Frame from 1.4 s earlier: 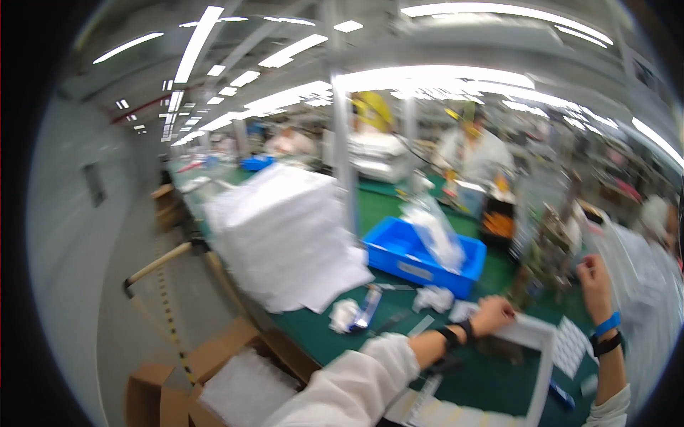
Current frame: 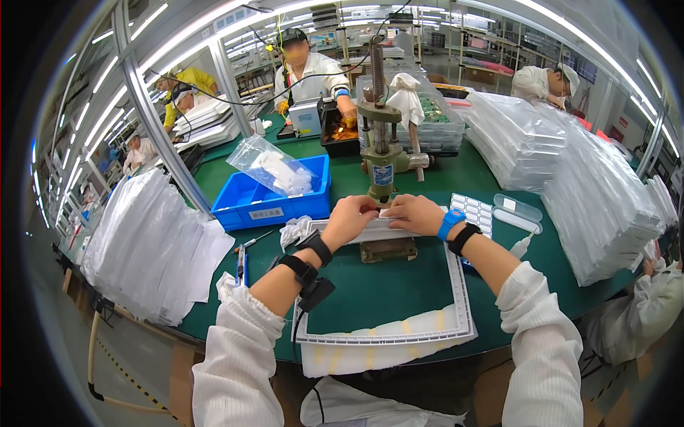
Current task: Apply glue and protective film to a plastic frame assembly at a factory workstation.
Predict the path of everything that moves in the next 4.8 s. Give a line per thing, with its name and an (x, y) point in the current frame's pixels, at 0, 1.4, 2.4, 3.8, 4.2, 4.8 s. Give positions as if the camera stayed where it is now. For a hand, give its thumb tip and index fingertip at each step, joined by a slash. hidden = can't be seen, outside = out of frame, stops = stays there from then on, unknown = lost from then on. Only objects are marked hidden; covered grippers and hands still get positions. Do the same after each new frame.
white rectangular plastic frame: (383, 280) (384, 277) (395, 272) (388, 275) stops
cloth-wrapped press lever: (409, 115) (422, 107) (434, 190) (430, 207) (434, 180) (409, 114)
left hand: (376, 214)/(373, 209) (380, 218)/(377, 213) (383, 217)/(378, 213) (381, 216)/(377, 210) (378, 217)/(374, 212) (265, 294)/(266, 287)
right hand: (390, 227)/(387, 217) (418, 76)/(423, 68) (438, 228)/(440, 220) (419, 271)/(428, 261) (435, 211)/(442, 212) (419, 89)/(411, 85)

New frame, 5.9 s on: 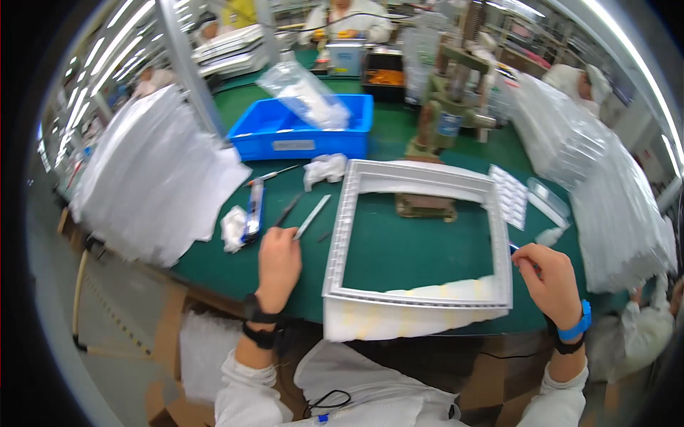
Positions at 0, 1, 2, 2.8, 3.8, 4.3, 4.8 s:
white rectangular plastic frame: (419, 235) (413, 241) (412, 247) (413, 245) (415, 241) (429, 271) (417, 260)
small white glue bottle: (549, 237) (532, 293) (470, 329) (474, 326) (508, 307) (555, 293) (525, 311)
left hand: (294, 242)/(294, 232) (399, 317)/(401, 299) (406, 317)/(406, 307) (406, 317)/(406, 307) (392, 318)/(407, 302) (343, 285)/(356, 277) (336, 233)/(340, 229)
right hand: (525, 260)/(520, 260) (535, 289)/(539, 268) (464, 339)/(466, 318) (469, 339)/(467, 317) (500, 319)/(498, 300) (561, 294)/(554, 278) (529, 312)/(525, 295)

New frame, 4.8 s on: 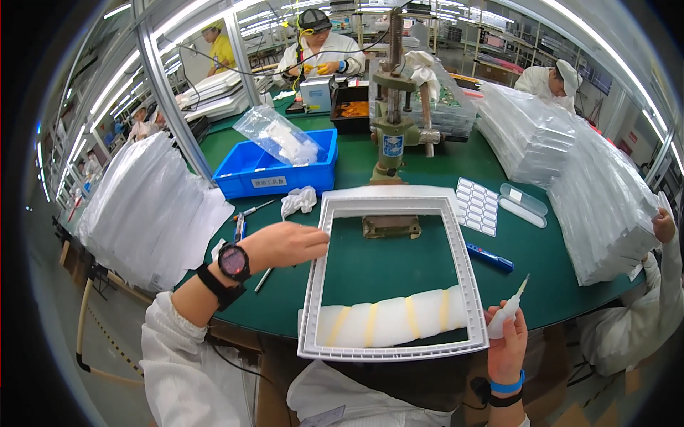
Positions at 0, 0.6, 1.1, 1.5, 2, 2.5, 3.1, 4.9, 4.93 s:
white rectangular plastic frame: (391, 275) (380, 266) (382, 265) (382, 265) (382, 265) (383, 267) (379, 263) (374, 256) (375, 257)
small white glue bottle: (504, 316) (447, 355) (444, 350) (434, 346) (432, 346) (431, 346) (460, 339) (446, 330) (446, 329)
left hand: (311, 254)/(314, 250) (362, 346)/(362, 331) (373, 346)/(370, 331) (372, 347)/(370, 331) (372, 346)/(370, 332) (372, 345)/(369, 332) (357, 345)/(368, 329) (372, 331)/(367, 308) (372, 329)/(367, 308)
right hand: (510, 317)/(505, 300) (443, 365)/(451, 342) (435, 361)/(439, 342) (426, 358)/(433, 341) (425, 361)/(431, 343) (423, 357)/(431, 339) (451, 355)/(453, 333) (443, 341)/(443, 319) (442, 339)/(442, 319)

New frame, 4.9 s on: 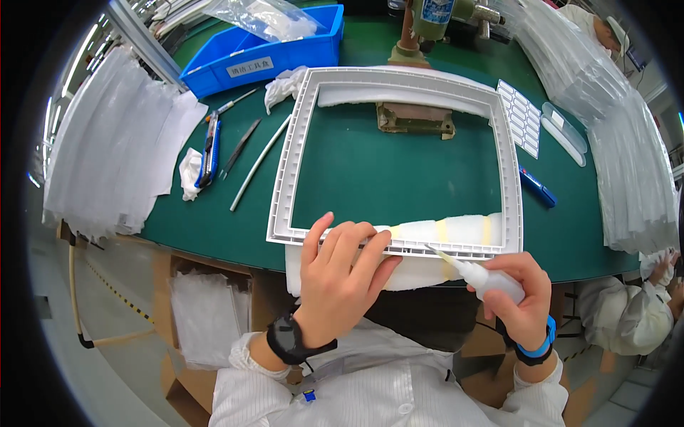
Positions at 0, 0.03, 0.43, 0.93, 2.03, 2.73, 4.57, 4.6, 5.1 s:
white rectangular plastic frame: (398, 162) (399, 163) (399, 168) (399, 166) (398, 163) (415, 188) (402, 173) (400, 172) (399, 163)
small white glue bottle: (488, 281) (489, 280) (489, 280) (471, 275) (495, 282) (559, 283) (469, 296) (469, 296) (563, 253)
left hand: (389, 269)/(386, 238) (390, 266)/(386, 239) (397, 266)/(390, 246) (397, 269)/(390, 249) (371, 266)/(385, 243) (293, 163)/(296, 158) (394, 283)/(390, 264) (394, 283)/(390, 264) (387, 279)/(398, 266)
right hand: (483, 295)/(487, 265) (483, 293)/(486, 264) (482, 293)/(483, 269) (464, 291)/(471, 265) (490, 297)/(492, 266) (562, 289)/(553, 261) (461, 314)/(470, 292) (462, 313)/(470, 290) (562, 264)/(563, 237)

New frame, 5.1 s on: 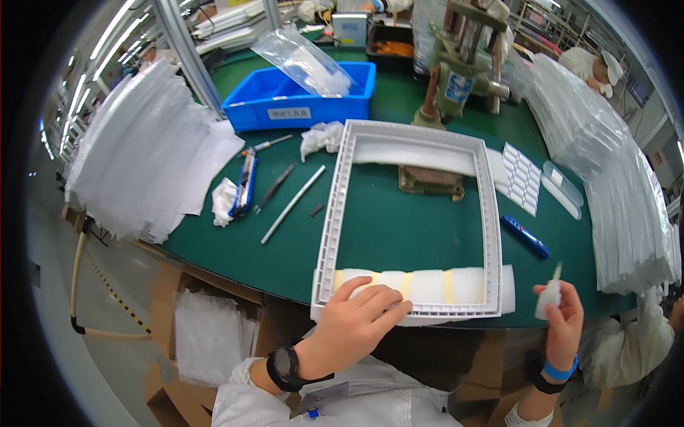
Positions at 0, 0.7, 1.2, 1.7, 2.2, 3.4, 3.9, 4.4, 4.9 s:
small white glue bottle: (549, 297) (569, 273) (572, 275) (570, 273) (571, 276) hidden (570, 272) stops
clear plastic bag: hidden hidden hidden hidden hidden (207, 341) (223, 381) (336, 374) outside
left hand: (395, 316)/(406, 305) (317, 217)/(317, 207) (321, 218)/(322, 212) (312, 219)/(320, 208) (317, 221)/(324, 210) (241, 357)/(240, 355) (187, 359)/(205, 370) (296, 373)/(309, 363) outside
right hand: (549, 306)/(551, 283) (568, 273)/(575, 263) (566, 277)/(579, 260) (565, 279)/(578, 260) (567, 285)/(582, 264) (365, 352)/(349, 351) (285, 354)/(265, 349) (434, 403)/(417, 410) (410, 379)/(396, 336)

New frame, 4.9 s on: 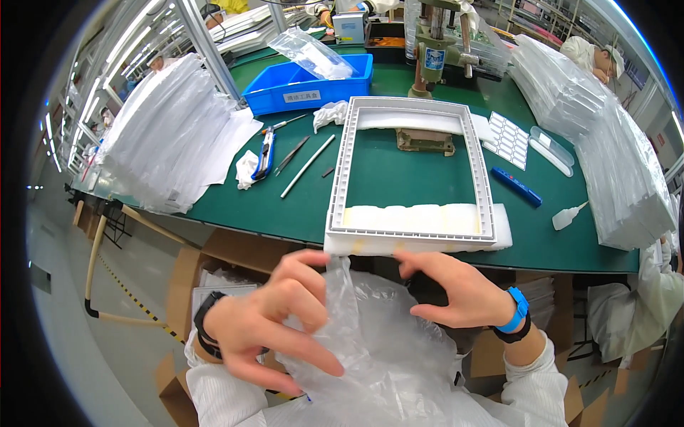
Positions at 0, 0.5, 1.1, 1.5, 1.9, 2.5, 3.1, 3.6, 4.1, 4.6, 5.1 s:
white rectangular plastic frame: (410, 169) (410, 169) (410, 169) (410, 169) (410, 169) (413, 170) (411, 172) (412, 180) (415, 187) (410, 196) (415, 232)
clear plastic bag: (374, 347) (319, 347) (321, 337) (405, 339) (404, 287) (406, 281) (406, 286) (406, 285) (410, 277) (405, 282) (409, 315)
left hand: (306, 391)/(329, 372) (231, 390)/(235, 421) (261, 293)/(253, 201) (334, 310)/(331, 305) (321, 247)/(314, 224) (313, 264)/(321, 237) (323, 240)/(330, 221) (319, 253)/(320, 247) (326, 240)/(329, 231) (321, 239)/(324, 239) (319, 281)/(317, 280)
right hand: (419, 308)/(402, 259) (395, 264)/(387, 253) (424, 272)/(416, 265) (494, 321)/(494, 311) (498, 243)/(498, 237) (509, 251)/(503, 224) (507, 240)/(498, 217) (508, 241)/(503, 228) (509, 222)/(504, 212) (502, 243)/(496, 218) (515, 286)/(508, 267)

